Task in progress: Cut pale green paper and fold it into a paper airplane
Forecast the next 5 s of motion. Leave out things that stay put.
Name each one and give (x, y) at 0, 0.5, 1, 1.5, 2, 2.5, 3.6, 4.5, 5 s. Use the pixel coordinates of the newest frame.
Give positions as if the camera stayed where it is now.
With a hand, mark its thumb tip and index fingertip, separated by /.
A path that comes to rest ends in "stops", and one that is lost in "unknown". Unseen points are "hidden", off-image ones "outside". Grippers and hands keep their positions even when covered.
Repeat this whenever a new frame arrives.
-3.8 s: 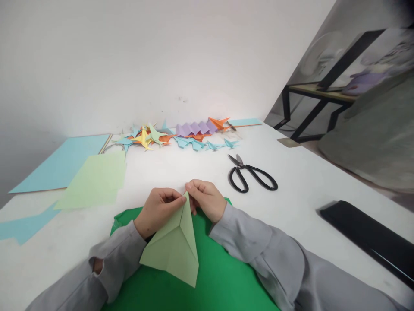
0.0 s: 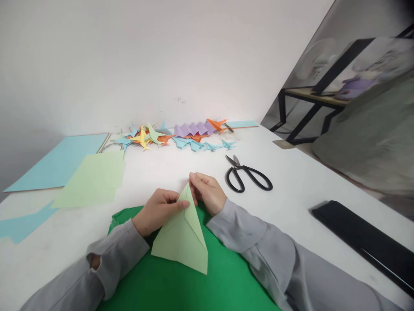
pale green folded paper airplane: (184, 233) (184, 228) (185, 231) (191, 207) (178, 186) (175, 219) (173, 219) (183, 251) (193, 229)
left hand: (194, 203)/(180, 213) (190, 199)/(169, 206) (189, 200)/(171, 209) (189, 197)/(183, 210) (170, 181)/(171, 191) (181, 194)/(178, 202) (162, 174)/(161, 188) (187, 203)/(181, 215) (182, 203)/(175, 213)
right hand: (188, 172)/(190, 187) (182, 183)/(185, 187) (182, 182)/(186, 187) (197, 166)/(199, 174) (183, 180)/(183, 188) (174, 207)/(193, 208) (173, 205)/(200, 209) (179, 188)/(192, 206) (192, 172)/(206, 194)

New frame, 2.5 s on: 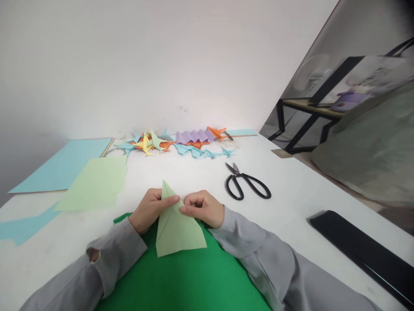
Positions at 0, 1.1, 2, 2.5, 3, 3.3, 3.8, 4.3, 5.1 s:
pale green folded paper airplane: (176, 225) (174, 225) (184, 256) (193, 235) (204, 215) (205, 213) (199, 240) (176, 182) (181, 194)
left hand: (182, 200)/(179, 208) (164, 179)/(163, 193) (188, 209)/(182, 221) (183, 209)/(176, 218) (178, 209)/(175, 221) (173, 209)/(172, 221) (190, 211)/(184, 223) (166, 185)/(161, 202) (168, 198)/(175, 198)
right hand: (175, 212)/(194, 214) (175, 210)/(200, 216) (181, 194)/(193, 212) (193, 179)/(206, 201) (206, 169)/(218, 189) (209, 168)/(219, 188) (196, 178)/(212, 201) (198, 177)/(194, 180) (189, 202)/(180, 198)

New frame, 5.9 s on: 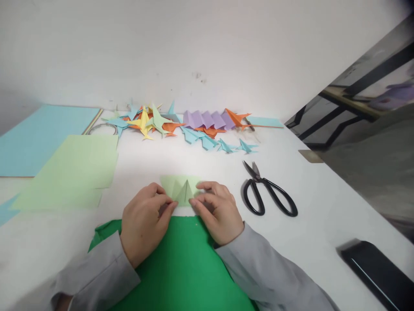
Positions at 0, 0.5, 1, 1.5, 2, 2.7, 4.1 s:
pale green folded paper airplane: (184, 191) (182, 189) (182, 190) (182, 191) (182, 190) (181, 191) (175, 185)
left hand: (173, 201)/(171, 208) (172, 197)/(169, 207) (171, 198)/(168, 205) (172, 198)/(167, 204) (171, 196)/(167, 205) (171, 197)/(167, 205) (191, 230)/(189, 204)
right hand: (191, 199)/(194, 207) (190, 193)/(196, 203) (188, 192)/(197, 203) (189, 194)/(197, 203) (189, 193)/(197, 201) (188, 192)/(197, 203) (183, 198)/(180, 180)

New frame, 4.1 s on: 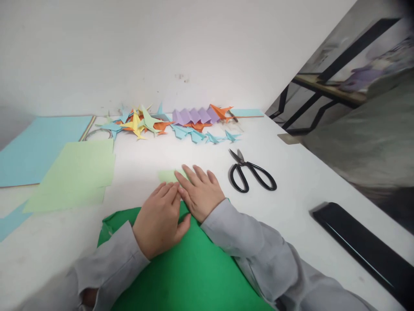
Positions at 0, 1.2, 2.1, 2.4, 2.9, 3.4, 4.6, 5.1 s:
pale green folded paper airplane: (171, 177) (178, 180) (178, 181) (178, 180) (177, 179) (178, 180) (178, 183) (180, 196)
left hand: (188, 213)/(184, 192) (191, 217)/(185, 195) (193, 218)/(189, 194) (193, 218)/(185, 195) (182, 212)/(182, 185) (187, 234)/(183, 193) (168, 197)/(177, 191) (177, 201)/(181, 202)
right hand: (178, 187)/(175, 172) (193, 185)/(192, 187) (189, 185)/(196, 187) (189, 184)/(194, 186) (182, 204)/(179, 194) (179, 208)/(178, 195) (187, 195)/(182, 188) (188, 199)/(183, 198)

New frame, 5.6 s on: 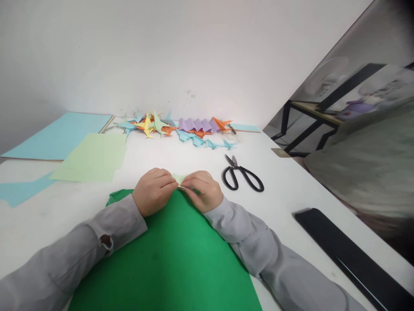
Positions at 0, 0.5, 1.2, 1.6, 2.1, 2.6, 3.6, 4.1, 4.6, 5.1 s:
left hand: (175, 184)/(180, 187) (175, 185)/(180, 188) (179, 189)/(186, 191) (181, 192)/(186, 198) (182, 192)/(182, 198) (178, 195)/(178, 208) (173, 186)/(176, 192) (173, 184)/(174, 191) (174, 189)/(180, 193) (173, 187)/(177, 191)

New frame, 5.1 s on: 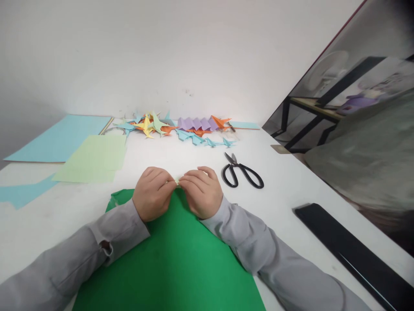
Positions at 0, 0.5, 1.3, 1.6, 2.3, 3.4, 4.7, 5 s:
pale green folded paper airplane: (177, 181) (179, 182) (179, 196) (181, 212) (184, 217) (184, 215) (180, 219) (180, 219)
left hand: (173, 185)/(177, 190) (172, 182)/(176, 184) (179, 183)/(178, 187) (180, 191)/(179, 198) (180, 196)/(173, 200) (185, 196)/(176, 202) (184, 195)/(174, 201) (183, 196)/(172, 201)
right hand: (186, 185)/(178, 185) (189, 182)/(180, 183) (182, 185)/(183, 188) (180, 191)/(182, 198) (180, 194)/(183, 199) (179, 196)/(190, 201) (179, 189)/(199, 203) (180, 184)/(192, 203)

